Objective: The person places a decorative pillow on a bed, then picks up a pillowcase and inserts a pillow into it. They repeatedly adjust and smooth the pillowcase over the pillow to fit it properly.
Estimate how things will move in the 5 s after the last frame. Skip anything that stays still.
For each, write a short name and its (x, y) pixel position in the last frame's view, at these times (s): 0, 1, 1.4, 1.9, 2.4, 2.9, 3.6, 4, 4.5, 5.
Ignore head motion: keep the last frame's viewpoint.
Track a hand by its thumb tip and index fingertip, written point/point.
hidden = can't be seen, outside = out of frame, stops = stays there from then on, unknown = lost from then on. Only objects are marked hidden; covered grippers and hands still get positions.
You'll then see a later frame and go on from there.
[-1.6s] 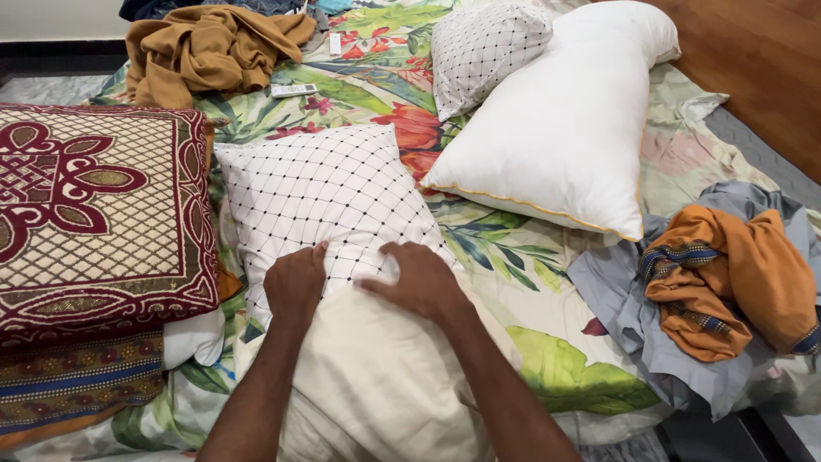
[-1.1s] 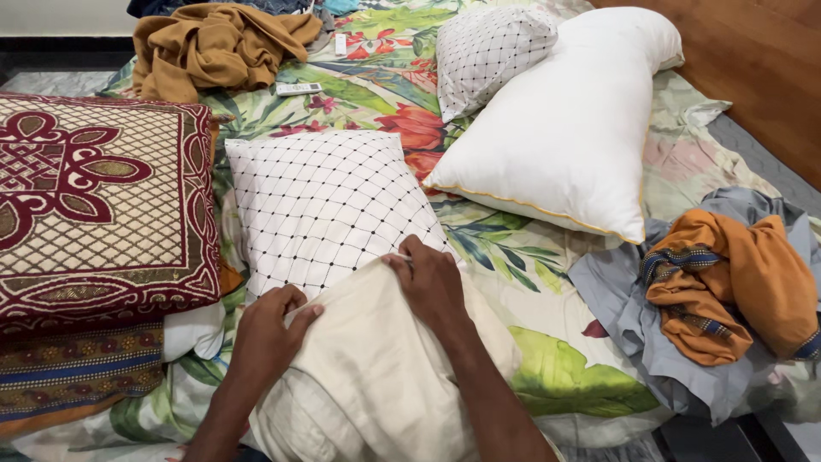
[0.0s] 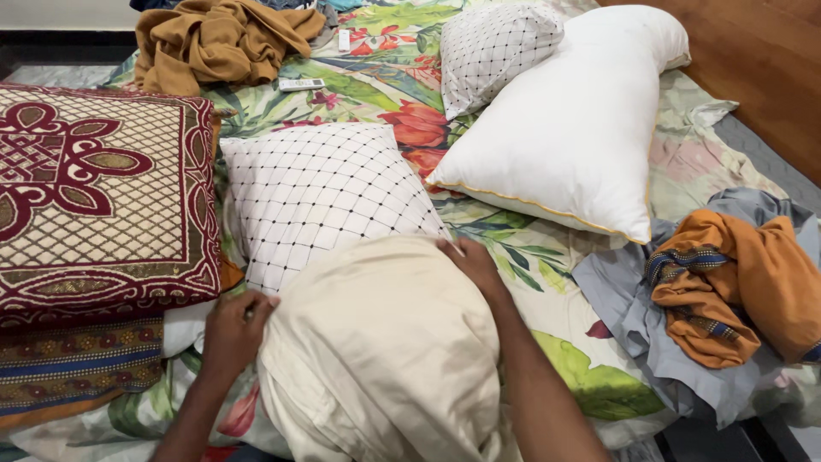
white pillow with black lattice pattern: (328, 203) (321, 190) (321, 188) (252, 117) (262, 195) (268, 169) (337, 201) (335, 180) (331, 177) (317, 166)
cream pillowcase with leaf print: (382, 346) (376, 330) (380, 330) (361, 322) (354, 381) (348, 343) (388, 356) (375, 329) (384, 328) (379, 312)
left hand: (274, 295)/(266, 301) (257, 287)/(249, 290) (270, 294)/(277, 299) (291, 299)/(306, 289) (215, 307)/(240, 293) (270, 296)/(293, 290) (289, 295)/(285, 288) (260, 258)/(261, 259) (269, 258)/(271, 270) (245, 255)/(242, 260)
right hand: (441, 241)/(453, 257) (441, 219)/(450, 223) (442, 242)/(434, 255) (272, 211)/(270, 191) (237, 322)/(236, 300) (398, 247)/(404, 251) (471, 271)/(471, 273) (461, 201)/(463, 204) (461, 250)/(455, 250) (452, 207)/(457, 207)

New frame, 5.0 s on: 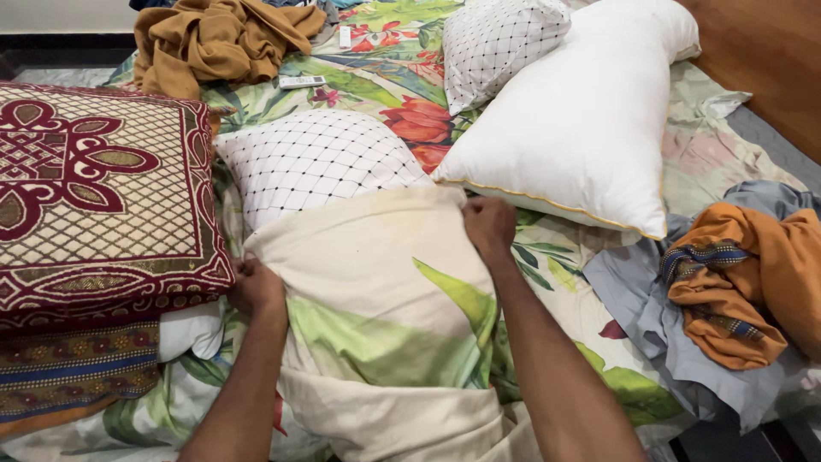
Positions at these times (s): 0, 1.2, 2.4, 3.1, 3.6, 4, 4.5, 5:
white pillow with black lattice pattern: (321, 164) (338, 169) stops
left hand: (247, 256)/(244, 262) (346, 218)/(332, 194) (354, 228)/(331, 198) (357, 228)/(321, 200) (358, 244)/(324, 204) (354, 237)/(326, 205) (357, 238)/(328, 211) (324, 221)/(297, 195)
right hand: (459, 206)/(463, 206) (348, 222)/(354, 192) (375, 214)/(401, 183) (391, 199)/(441, 184) (316, 222)/(335, 182) (370, 207)/(399, 177) (351, 200)/(375, 169) (406, 203)/(428, 190)

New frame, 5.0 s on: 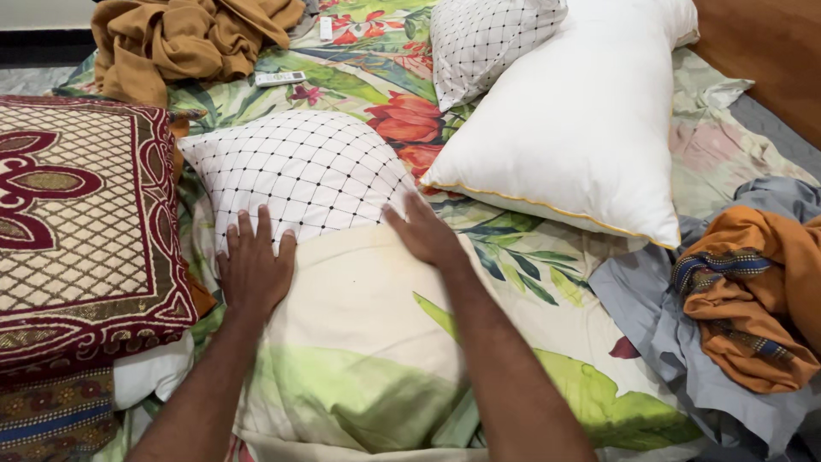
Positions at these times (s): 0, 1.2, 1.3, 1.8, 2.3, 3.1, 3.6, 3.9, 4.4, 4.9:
white pillow with black lattice pattern: (301, 177) (323, 165) (309, 166) (301, 175) (296, 166) (304, 167) (303, 169) (297, 165) (302, 169) (306, 155)
cream pillowcase with leaf print: (362, 336) (371, 335) (377, 338) (361, 335) (360, 329) (367, 329) (369, 327) (367, 327) (364, 328) (363, 319)
left hand: (292, 234)/(261, 205) (332, 198)/(299, 175) (356, 216)/(324, 177) (313, 216)/(286, 190) (297, 217)/(274, 193) (346, 244)/(304, 195) (323, 230)/(282, 201) (318, 237)/(282, 200) (324, 231)/(287, 201) (313, 240)/(283, 198)
right hand: (384, 210)/(410, 193) (380, 191)/(412, 164) (337, 193)/(353, 165) (364, 201)/(391, 184) (272, 230)/(293, 193) (299, 225)/(320, 187) (384, 214)/(418, 196) (295, 221)/(329, 170) (336, 194)/(372, 162) (269, 226)/(289, 184)

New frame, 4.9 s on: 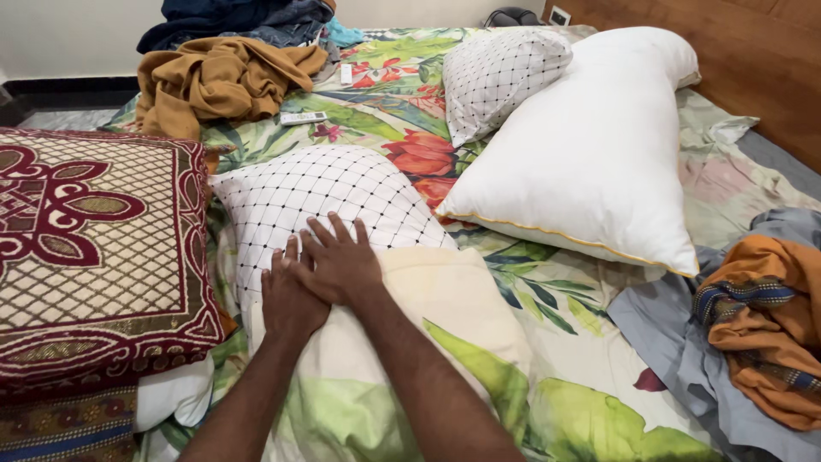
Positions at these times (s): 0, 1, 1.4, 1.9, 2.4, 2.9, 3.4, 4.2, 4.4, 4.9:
white pillow with black lattice pattern: (327, 196) (314, 191) (313, 197) (323, 206) (321, 198) (312, 198) (308, 192) (312, 200) (310, 196) (307, 196)
cream pillowcase with leaf print: (378, 357) (365, 338) (369, 343) (382, 344) (378, 336) (379, 330) (363, 328) (352, 331) (356, 331) (350, 335)
left hand: (331, 277)/(304, 236) (352, 238)/(333, 205) (331, 243)/(307, 218) (280, 298)/(269, 286) (246, 252)/(244, 258) (237, 276)/(232, 280) (245, 282)/(238, 284) (223, 261)/(222, 267) (283, 235)/(268, 235) (303, 222)/(290, 233)
right hand: (291, 263)/(310, 223) (323, 230)/(344, 200) (407, 242)/(432, 231) (461, 274)/(463, 258) (455, 260)/(462, 256) (446, 234)/(462, 235) (423, 238)/(436, 236) (429, 209)/(436, 220) (429, 225)/(441, 237) (318, 256)/(339, 229)

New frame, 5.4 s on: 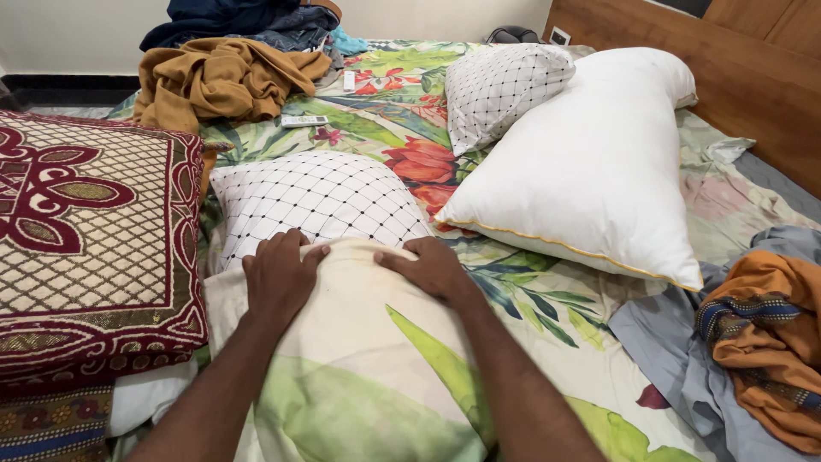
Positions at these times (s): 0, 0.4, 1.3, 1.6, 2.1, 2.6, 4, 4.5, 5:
left hand: (324, 248)/(304, 248) (309, 243)/(296, 245) (305, 240)/(287, 221) (323, 272)/(314, 240) (324, 301)/(286, 268) (338, 318)/(312, 278) (336, 322)/(303, 285) (326, 332)/(288, 291) (316, 328)/(283, 293)
right hand: (382, 260)/(406, 267) (379, 217)/(401, 216) (394, 235)/(420, 207) (323, 276)/(337, 239) (383, 280)/(424, 256) (354, 311)/(388, 265) (377, 325)/(412, 280) (432, 322)/(465, 295) (332, 323)/(371, 271)

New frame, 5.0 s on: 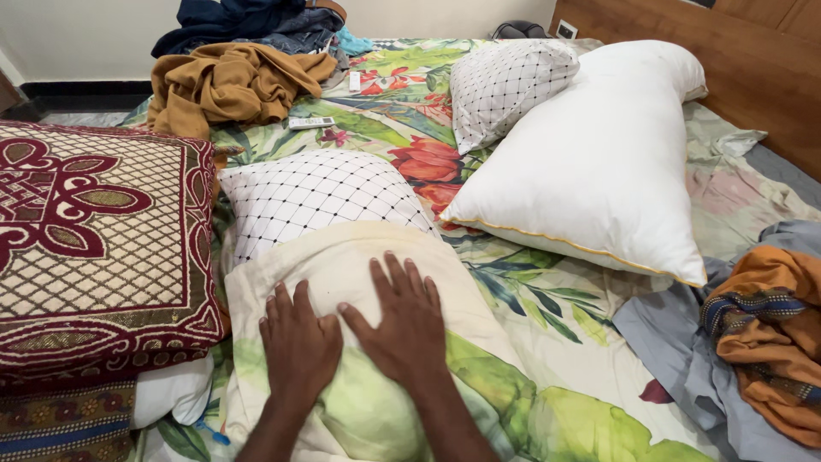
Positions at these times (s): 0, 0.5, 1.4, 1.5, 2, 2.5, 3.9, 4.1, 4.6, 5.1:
white pillow with black lattice pattern: (323, 196) (322, 194) (320, 197) (322, 195) (326, 195) (322, 196) (366, 221) (370, 217) (373, 212) (369, 204)
cream pillowcase with leaf print: (368, 340) (367, 340) (365, 343) (368, 343) (372, 342) (364, 345) (380, 379) (390, 376) (392, 365) (393, 354)
left hand: (331, 315)/(299, 283) (335, 309)/(298, 276) (335, 309)/(309, 271) (336, 310)/(309, 272) (335, 311)/(309, 272) (330, 307)/(304, 271) (280, 294)/(258, 278) (309, 291)/(273, 268) (264, 269)/(259, 276) (272, 271)/(268, 283)
right hand: (346, 308)/(382, 259) (386, 293)/(433, 254) (370, 293)/(413, 251) (337, 316)/(372, 259) (419, 311)/(463, 286) (443, 322)/(445, 337) (432, 304)/(438, 275) (471, 312)/(474, 285) (488, 265)/(495, 260) (479, 290)/(476, 288)

